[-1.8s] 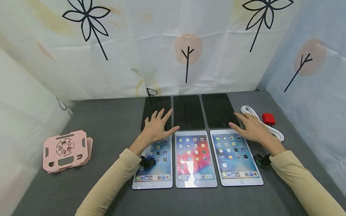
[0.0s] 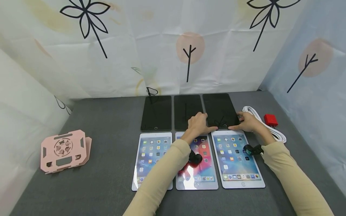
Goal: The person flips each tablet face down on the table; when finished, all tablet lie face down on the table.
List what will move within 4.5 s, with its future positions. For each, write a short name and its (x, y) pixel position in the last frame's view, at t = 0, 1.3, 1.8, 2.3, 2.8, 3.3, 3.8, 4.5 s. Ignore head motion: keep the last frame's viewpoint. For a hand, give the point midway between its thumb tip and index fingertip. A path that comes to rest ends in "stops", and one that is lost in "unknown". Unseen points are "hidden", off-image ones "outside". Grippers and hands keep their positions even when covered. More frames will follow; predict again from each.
black tablet with gray back: (221, 110) (222, 107) (225, 104) (227, 102) (225, 101) (225, 101) (220, 101) (217, 101)
left hand: (211, 121) (215, 120) (219, 120) (223, 119) (225, 119) (224, 104) (227, 101) (223, 101)
right hand: (234, 121) (235, 115) (236, 111) (237, 108) (233, 107) (232, 107) (223, 115) (220, 123)

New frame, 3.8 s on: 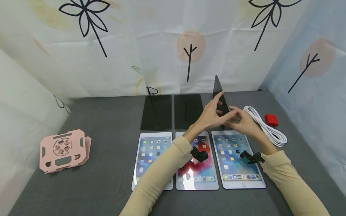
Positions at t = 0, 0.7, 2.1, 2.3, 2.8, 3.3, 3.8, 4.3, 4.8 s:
black tablet with gray back: (221, 101) (218, 101) (212, 102) (212, 103) (217, 105) (219, 107) stops
left hand: (228, 101) (224, 101) (211, 104) (209, 104) (212, 109) (213, 113) (212, 114) (214, 114) (212, 117)
right hand: (224, 115) (220, 123) (222, 122) (224, 121) (229, 122) (232, 122) stops

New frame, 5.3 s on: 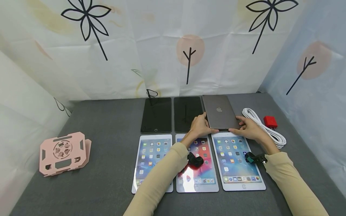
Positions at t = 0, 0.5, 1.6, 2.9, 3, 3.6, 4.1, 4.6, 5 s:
left hand: (211, 121) (213, 131) (211, 121) (195, 117) (191, 117) (176, 122) (176, 124) stops
right hand: (234, 124) (234, 123) (234, 124) (217, 119) (215, 118) (204, 119) (201, 125) stops

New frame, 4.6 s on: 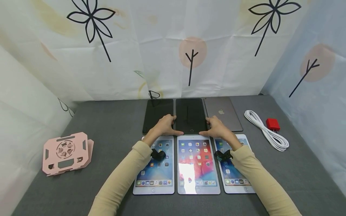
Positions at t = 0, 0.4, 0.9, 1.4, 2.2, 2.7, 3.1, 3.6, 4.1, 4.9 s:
black tablet with gray back: (191, 115) (191, 115) (191, 115) (193, 114) (201, 111) (206, 108) (208, 107) (209, 106) (209, 105) (205, 105)
left hand: (179, 125) (179, 126) (179, 126) (180, 126) (190, 124) (197, 124) (200, 123) (204, 123) (205, 123) (206, 105)
right hand: (203, 126) (203, 125) (203, 125) (204, 123) (213, 118) (217, 114) (216, 112) (215, 110) (214, 110) (208, 109)

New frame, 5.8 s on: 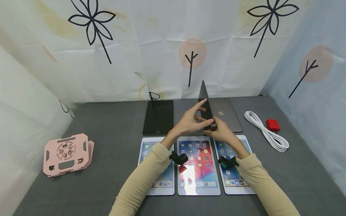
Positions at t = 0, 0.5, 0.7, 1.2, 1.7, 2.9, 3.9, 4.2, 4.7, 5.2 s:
black tablet with gray back: (205, 106) (201, 106) (200, 106) (195, 107) (191, 111) (192, 114) stops
left hand: (208, 110) (203, 109) (201, 109) (192, 110) (179, 113) (180, 123) (180, 125) stops
right hand: (205, 125) (203, 124) (202, 124) (200, 126) (202, 122) (203, 125) (201, 130) (202, 133) (201, 129) (202, 127)

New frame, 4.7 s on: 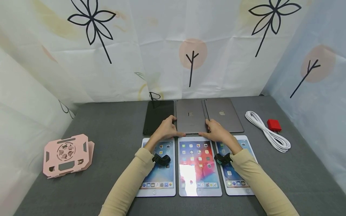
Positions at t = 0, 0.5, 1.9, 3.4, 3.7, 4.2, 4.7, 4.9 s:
black tablet with gray back: (159, 117) (159, 117) (159, 117) (159, 116) (159, 115) (161, 114) (170, 113) (174, 112)
left hand: (180, 127) (181, 127) (157, 123) (146, 124) (146, 122) (149, 122) (158, 123) (162, 123)
right hand: (202, 129) (203, 127) (179, 126) (170, 128) (170, 125) (174, 124) (182, 122) (186, 119)

